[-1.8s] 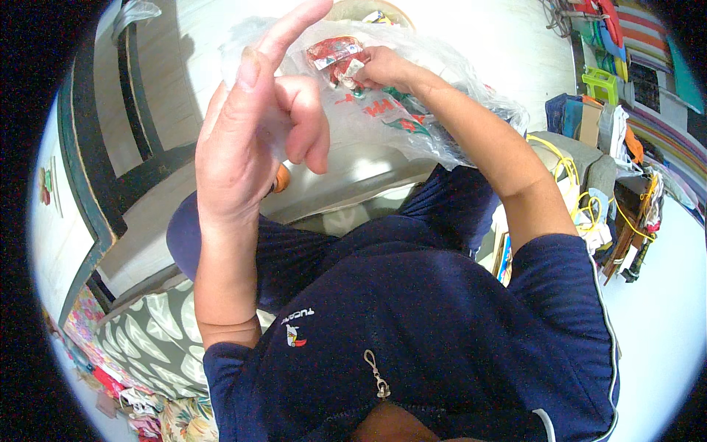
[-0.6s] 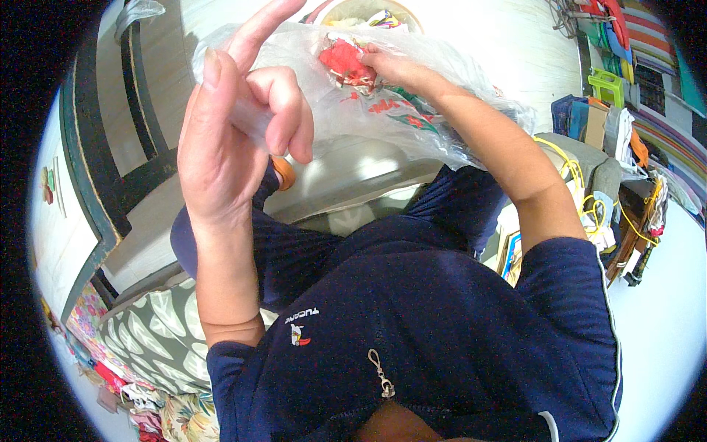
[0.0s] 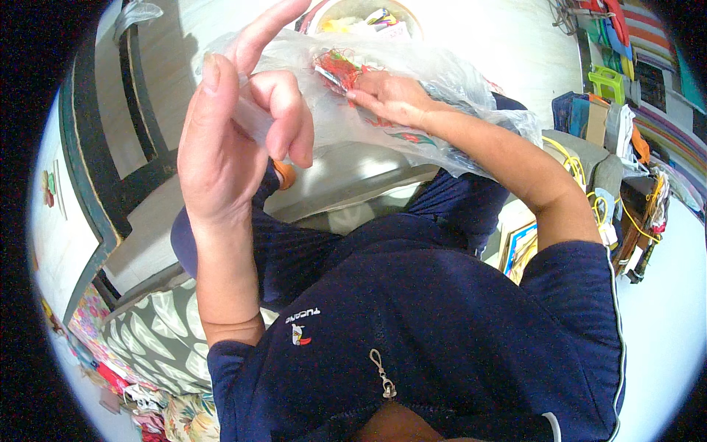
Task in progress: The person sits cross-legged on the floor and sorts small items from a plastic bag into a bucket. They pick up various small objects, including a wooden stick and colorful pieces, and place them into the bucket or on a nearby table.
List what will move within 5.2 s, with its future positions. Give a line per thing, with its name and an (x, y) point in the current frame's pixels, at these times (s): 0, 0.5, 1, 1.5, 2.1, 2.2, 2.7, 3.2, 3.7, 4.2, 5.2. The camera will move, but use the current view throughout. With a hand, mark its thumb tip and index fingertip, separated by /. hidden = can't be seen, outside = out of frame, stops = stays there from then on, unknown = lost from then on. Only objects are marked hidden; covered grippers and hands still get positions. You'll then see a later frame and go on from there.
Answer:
clear plastic bag with red print: (381, 102) (369, 92) (367, 95) (371, 99) (377, 99) (378, 101) (372, 99) (382, 98) (375, 100) (378, 96) (385, 89)
tangled bundle of red strings and tags: (339, 71) (327, 65) (329, 68) (324, 76) (335, 75) (335, 75) (333, 78) (332, 80) (330, 76) (332, 71) (342, 41)
left hand: (206, 42)/(306, 5) (187, 41)/(298, 1) (191, 36)/(303, 2) (191, 44)/(292, 7) (207, 36)/(314, 10) (200, 41)/(305, 11) (193, 46)/(299, 9) (206, 32)/(325, 8) (194, 40)/(308, 7) unknown
right hand: (353, 103)/(353, 91) (332, 93)/(338, 71) (342, 92)/(339, 80) (339, 109)/(339, 98) (389, 74)/(389, 61) (394, 92)/(398, 77) (388, 92)/(385, 83) (410, 90)/(426, 86) (361, 101)/(360, 58) (350, 95)/(356, 72) (389, 29)/(375, 35)

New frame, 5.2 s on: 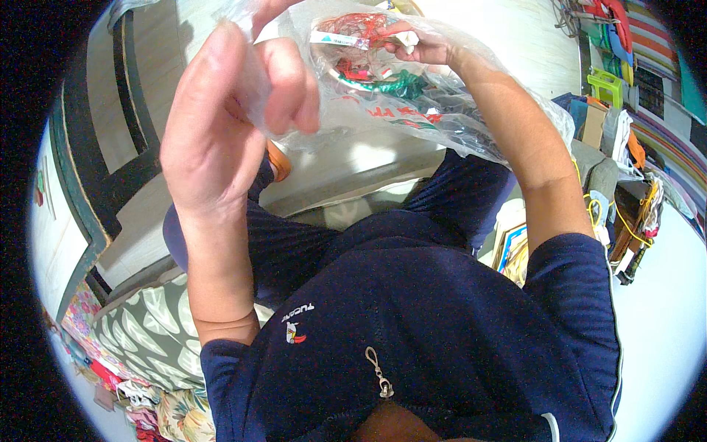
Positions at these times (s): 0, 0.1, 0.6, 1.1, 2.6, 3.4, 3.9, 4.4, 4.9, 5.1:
clear plastic bag with red print: (403, 86) (411, 86) (422, 87) (434, 83) (424, 58) (426, 52) (423, 51) stops
tangled bundle of red strings and tags: (356, 31) (367, 32) (392, 48) (407, 49) (430, 32) stops
left hand: (214, 23)/outside (277, 35)/outside (347, 72)/outside (364, 73)/outside (374, 42)/outside (366, 33)/(332, 4) (357, 42)/(335, 6) (361, 45)/(361, 1) (363, 46)/(364, 2) (358, 50)/outside
right hand: (395, 22)/(379, 27) (398, 25)/(384, 29) (402, 41)/(400, 39) (401, 60)/(396, 44) (452, 28)/(453, 24) (455, 34)/(456, 32) (454, 43)/(466, 45) (464, 41)/(464, 44) (439, 53)/(456, 51) (452, 48)/(459, 51)

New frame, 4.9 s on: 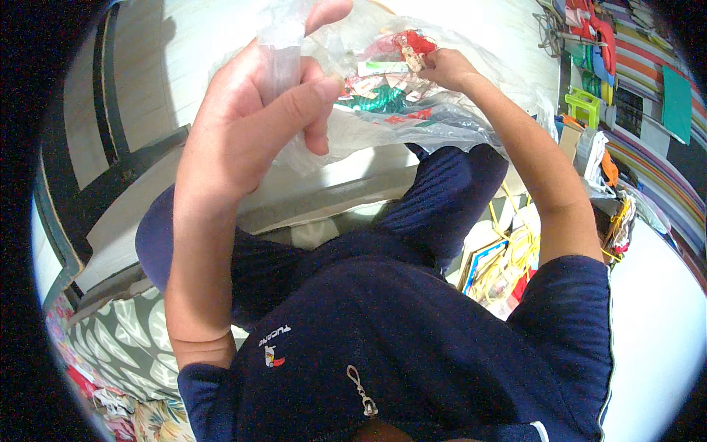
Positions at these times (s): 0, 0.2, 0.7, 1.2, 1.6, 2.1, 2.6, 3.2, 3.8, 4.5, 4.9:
clear plastic bag with red print: (403, 86) (402, 85) (402, 85) (404, 94) (390, 90) (394, 90) (393, 91) (424, 99) (385, 89) (385, 83) (371, 77)
left hand: (336, 84)/(343, 27) (330, 88)/(328, 17) (335, 86)/(331, 17) (333, 89)/(329, 29) (336, 76)/(324, 18) (333, 69)/(321, 14) (331, 66)/(320, 14) (328, 71)/(326, 64) (307, 59)/(310, 16) (319, 54)/(321, 14) (311, 45)/(317, 10)
right hand: (417, 73)/(434, 71) (431, 68)/(437, 71) (426, 68)/(436, 73) (379, 75)/(378, 70) (366, 94)/(368, 87) (340, 82)/(335, 69) (335, 76)/(332, 61) (391, 72)/(365, 65) (354, 85)/(348, 80) (359, 77)/(363, 74) (341, 86)/(338, 78)

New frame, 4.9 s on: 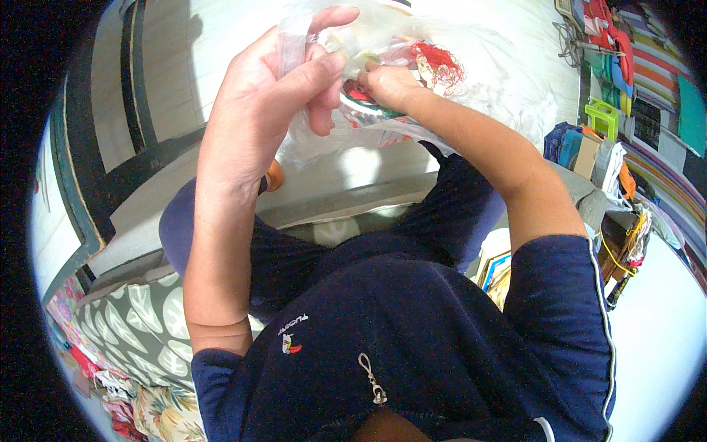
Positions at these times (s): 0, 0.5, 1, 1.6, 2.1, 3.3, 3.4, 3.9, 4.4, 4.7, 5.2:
clear plastic bag with red print: (403, 83) (413, 90) (405, 89) (411, 105) (413, 102) (399, 81) (400, 77) (409, 81) (435, 94) (416, 86) (435, 96)
gray-green carved pendant: hidden hidden hidden (403, 76) (399, 68) (296, 81) (288, 77) (292, 77) (327, 113) (308, 116) (335, 141)
left hand: (350, 50)/(352, 17) (359, 55)/(354, 19) (342, 46)/(340, 17) (388, 72)/(382, 65) (382, 73)/(376, 65) (247, 65)/(283, 49) (243, 60)/(272, 50) (249, 53)/(278, 43) (288, 81)/(317, 78) (265, 90)/(294, 78) (308, 120)/(309, 106)
right hand: (368, 90)/(365, 82) (385, 87)/(381, 79) (375, 83)/(379, 78) (416, 88)/(405, 73) (418, 74)/(409, 61) (350, 96)/(345, 87) (351, 94)/(347, 85) (379, 79)/(374, 79) (399, 93)/(392, 77) (371, 99)/(360, 93) (384, 105)/(387, 99)

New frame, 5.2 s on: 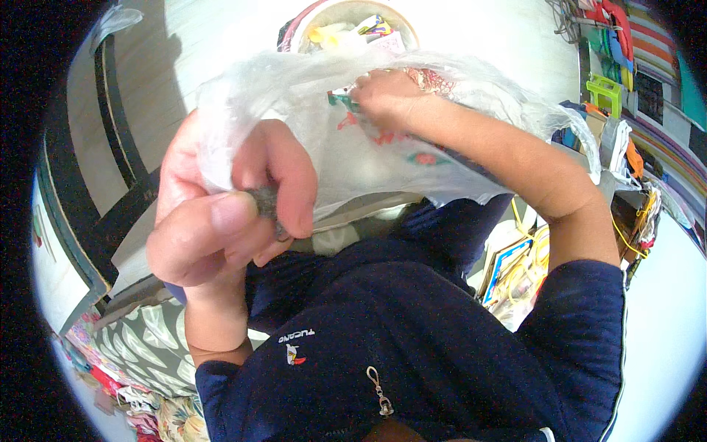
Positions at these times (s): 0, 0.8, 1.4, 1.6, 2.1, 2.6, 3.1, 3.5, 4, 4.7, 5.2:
clear plastic bag with red print: (381, 127) (380, 163) (366, 153) (361, 155) (357, 145) (356, 141) (378, 165) (410, 156) (419, 152) (418, 139) (409, 132)
tangled bundle of red strings and tags: (430, 81) hidden hidden hidden hidden (413, 78) hidden hidden hidden hidden hidden
gray-green carved pendant: (268, 208) (275, 227) (268, 220) (263, 220) (260, 212) (262, 203) (260, 169) hidden hidden hidden hidden
small dark trinket: hidden hidden hidden hidden hidden hidden hidden (367, 86) (376, 112) (348, 77) (362, 81)
left hand: (226, 203)/(243, 166) (229, 225)/(246, 181) (217, 214)/(240, 181) (213, 218)/(238, 178) (213, 204)/(245, 162) (208, 187)/(258, 149) (220, 127)/(254, 112) (295, 83)/(318, 62) (372, 116)/(377, 100) (336, 81)/(348, 73) (338, 87)/(349, 73)
right hand: (370, 106)/(372, 100) (382, 89)/(380, 78) (382, 72)/(379, 66) (381, 62)/(375, 50) (379, 79)/(367, 63) (377, 97)/(380, 93) (369, 83)/(373, 86) (379, 78)/(368, 75) (396, 114)/(386, 93) (380, 102)/(378, 60) (380, 85)/(374, 70)

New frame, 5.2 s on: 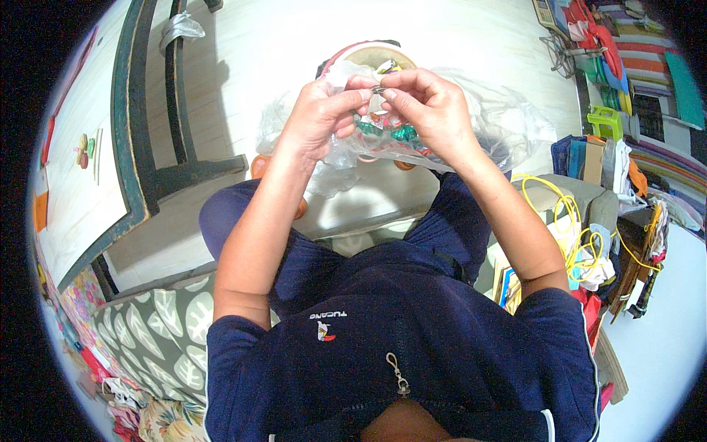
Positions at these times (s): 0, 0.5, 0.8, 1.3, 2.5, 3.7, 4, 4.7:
clear plastic bag with red print: (409, 124) (407, 124) (387, 121) (361, 135) (346, 141) (351, 135) (362, 122) (408, 151)
gray-green carved pendant: hidden hidden hidden (297, 102) (110, 149) (102, 177) stops
small dark trinket: (378, 90) (383, 80) (359, 65) (298, 87) (110, 136) (103, 166) stops
left hand: (363, 92)/(370, 87) (345, 88)/(365, 76) (327, 89)/(344, 69) (287, 88)/(301, 61) (300, 88)/(307, 87) (301, 75)/(308, 76) (292, 78)/(305, 82) (324, 158)/(322, 102)
right hand: (389, 92)/(386, 84) (389, 90)/(391, 84) (372, 74)/(373, 72) (314, 88)/(314, 86) (118, 135)/(122, 128) (116, 116)/(127, 105) (329, 9)/outside (505, 109)/(495, 82)

